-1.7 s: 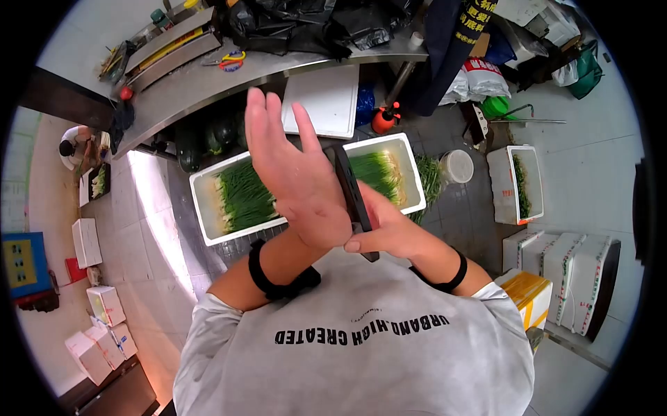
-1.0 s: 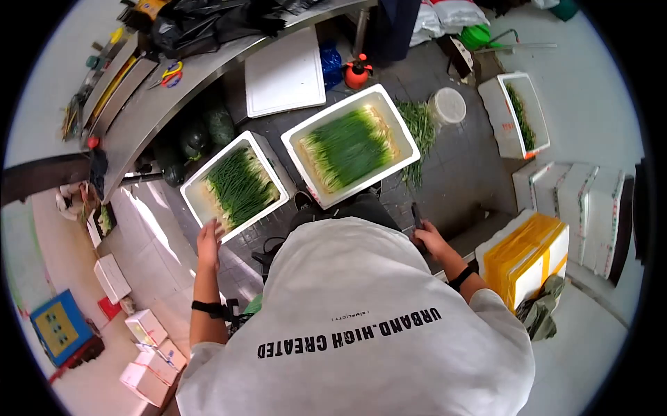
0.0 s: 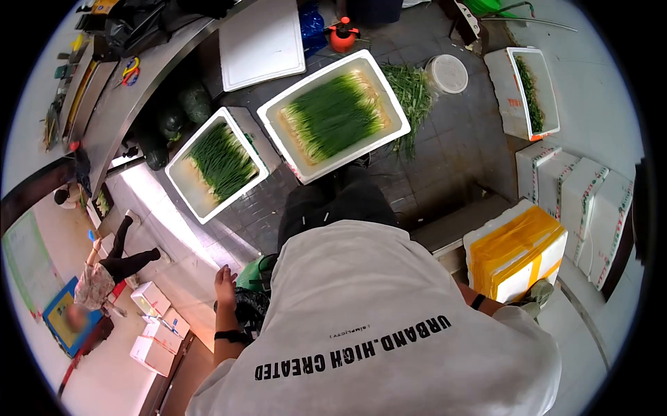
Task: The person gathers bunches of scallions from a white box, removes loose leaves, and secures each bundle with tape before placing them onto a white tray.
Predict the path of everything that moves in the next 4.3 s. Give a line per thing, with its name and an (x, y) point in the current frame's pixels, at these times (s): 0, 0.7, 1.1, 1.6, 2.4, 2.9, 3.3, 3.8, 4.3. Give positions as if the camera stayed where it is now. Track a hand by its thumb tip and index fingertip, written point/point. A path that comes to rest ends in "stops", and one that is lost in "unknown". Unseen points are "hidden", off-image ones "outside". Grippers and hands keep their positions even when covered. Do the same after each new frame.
left hand: (225, 265)/(226, 263) (229, 238)/(233, 235) (234, 248)/(237, 245) (268, 247)/(268, 244) (417, 202)/(414, 192) (422, 202)/(424, 189) (404, 173)/(404, 160) (299, 199)/(298, 200) (375, 229)/(375, 228)
right hand: (438, 275)/(429, 273) (395, 291)/(397, 253) (396, 263)/(389, 237) (410, 218)/(410, 207) (443, 235)/(442, 220) (441, 230)/(443, 217) (439, 221)/(447, 216) (474, 188)/(473, 183) (509, 138)/(501, 129)

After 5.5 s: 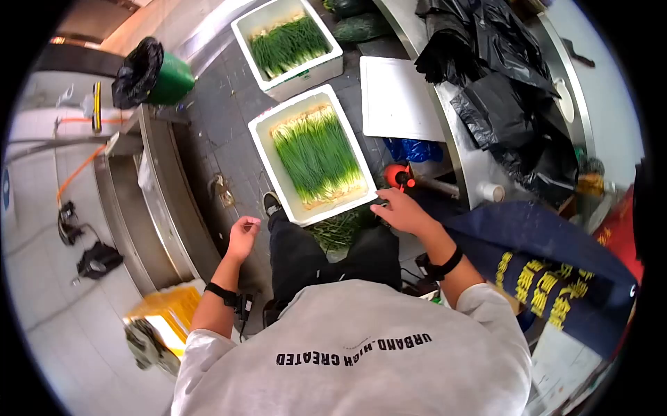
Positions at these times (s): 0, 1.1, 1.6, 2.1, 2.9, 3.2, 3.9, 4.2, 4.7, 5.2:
bunch of scallions: hidden (322, 152) (322, 152) (327, 154) (329, 169) (328, 164) (320, 159) (309, 201) (312, 256) (312, 243)
left hand: (257, 221)/(258, 221) (296, 194)/(298, 193) (302, 183)/(304, 182) (312, 190)/(312, 188) (316, 203)/(317, 200) (318, 198)/(320, 195) (312, 198)/(312, 194) (302, 202)/(290, 192) (296, 232)/(302, 220) (306, 217)/(306, 206)
right hand: (374, 207)/(378, 193) (316, 180)/(320, 183) (325, 152)/(332, 152) (325, 148)/(331, 144) (328, 157)/(336, 152) (324, 147)/(329, 143) (312, 141)/(317, 133) (307, 182)/(309, 173) (309, 233)/(304, 231) (309, 216)/(308, 209)

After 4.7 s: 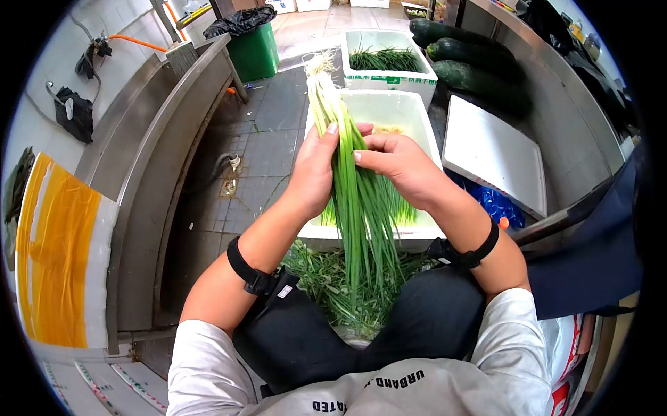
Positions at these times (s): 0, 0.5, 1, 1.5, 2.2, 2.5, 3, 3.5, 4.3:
bunch of scallions: (350, 172) (354, 176) (352, 172) (362, 202) (333, 188) (336, 165) (342, 197) (345, 201) (379, 171)
left hand: (336, 120)/(358, 119) (358, 148)/(363, 137) (372, 162)/(367, 153) (368, 184)/(365, 174) (325, 150)/(309, 136) (329, 135)/(307, 124) (331, 142)/(348, 150) (348, 155)/(368, 148) (369, 160)/(381, 152)
right hand: (361, 146)/(349, 146) (367, 142)/(368, 137) (383, 127)/(383, 129) (415, 105)/(414, 95) (360, 286)/(365, 278) (378, 258)/(382, 258) (393, 228)/(396, 223) (366, 129)/(367, 124) (388, 140)/(384, 146)

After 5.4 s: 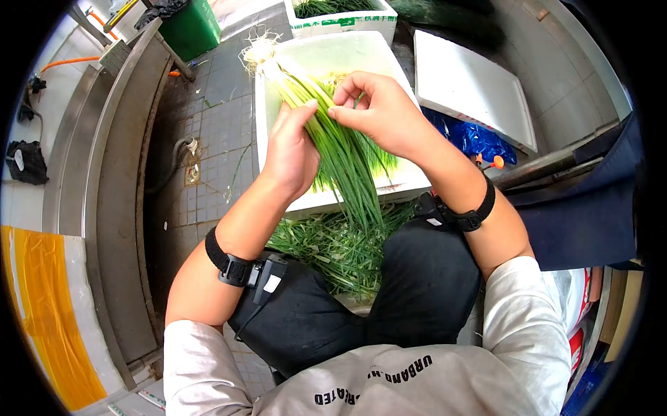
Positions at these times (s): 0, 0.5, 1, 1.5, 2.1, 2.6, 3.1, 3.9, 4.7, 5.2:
bunch of scallions: (326, 130) (325, 127) (318, 131) (316, 133) (304, 145) (314, 149) (312, 146) (285, 139) (292, 141) (294, 140)
left hand: (303, 98)/(324, 82) (302, 102)/(325, 85) (315, 103)/(322, 85) (320, 92)/(322, 84) (242, 87)/(327, 93) (279, 92)/(346, 100) (301, 109)/(325, 112) (257, 97)/(283, 98) (273, 105)/(294, 95) (276, 104)/(296, 95)
right hand: (331, 113)/(337, 101) (340, 102)/(343, 94) (332, 113)/(333, 106) (331, 117)/(331, 110) (329, 104)/(326, 87) (327, 105)/(329, 99) (354, 65)/(354, 63) (360, 233)/(342, 232) (354, 218)/(342, 216) (372, 235)/(352, 231)

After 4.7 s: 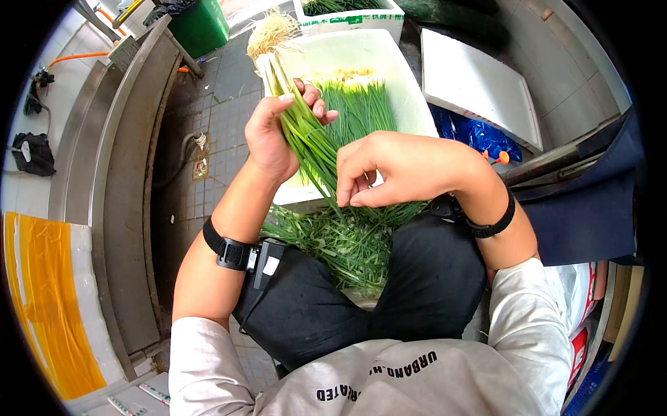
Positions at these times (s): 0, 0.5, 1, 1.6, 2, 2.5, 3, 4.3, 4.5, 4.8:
bunch of scallions: (301, 127) (303, 126) (318, 130) (336, 134) (343, 136) (345, 138) (344, 141) (348, 152) stops
left hand: (284, 92)/(303, 84) (287, 92)/(306, 84) (314, 98)/(328, 90) (340, 117)/(343, 83) (344, 109)/(343, 90) (341, 101)/(347, 85) (326, 85)/(348, 93) (319, 92)/(336, 107) (321, 91)/(343, 105) (323, 92)/(350, 107)
right hand: (361, 201)/(349, 200) (378, 219)/(359, 216) (333, 126)/(338, 123) (342, 94)/(339, 95) (365, 69)/(363, 74) (363, 65)/(362, 69) (343, 85)/(348, 82) (342, 88)/(349, 86) (346, 82)/(352, 85) (350, 74)/(354, 80)

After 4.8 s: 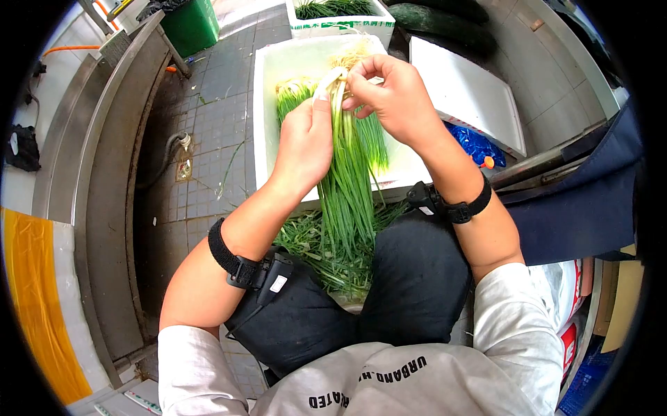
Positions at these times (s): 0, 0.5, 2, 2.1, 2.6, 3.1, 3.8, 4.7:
bunch of scallions: (343, 151) (344, 150) (333, 127) (335, 130) (339, 131) (339, 132) (345, 137) (339, 135)
left hand: (320, 92)/(344, 108) (324, 92)/(347, 104) (327, 83)/(321, 84) (325, 83)/(323, 85) (322, 84)/(323, 88) (325, 86)/(332, 86) (318, 84)/(319, 80) (319, 89)/(324, 93)
right hand: (349, 76)/(351, 81) (344, 77)/(347, 74) (341, 91)/(338, 73) (343, 88)/(341, 72) (342, 86)/(337, 85) (342, 93)/(333, 93) (336, 92)/(341, 82) (335, 84)/(339, 65)

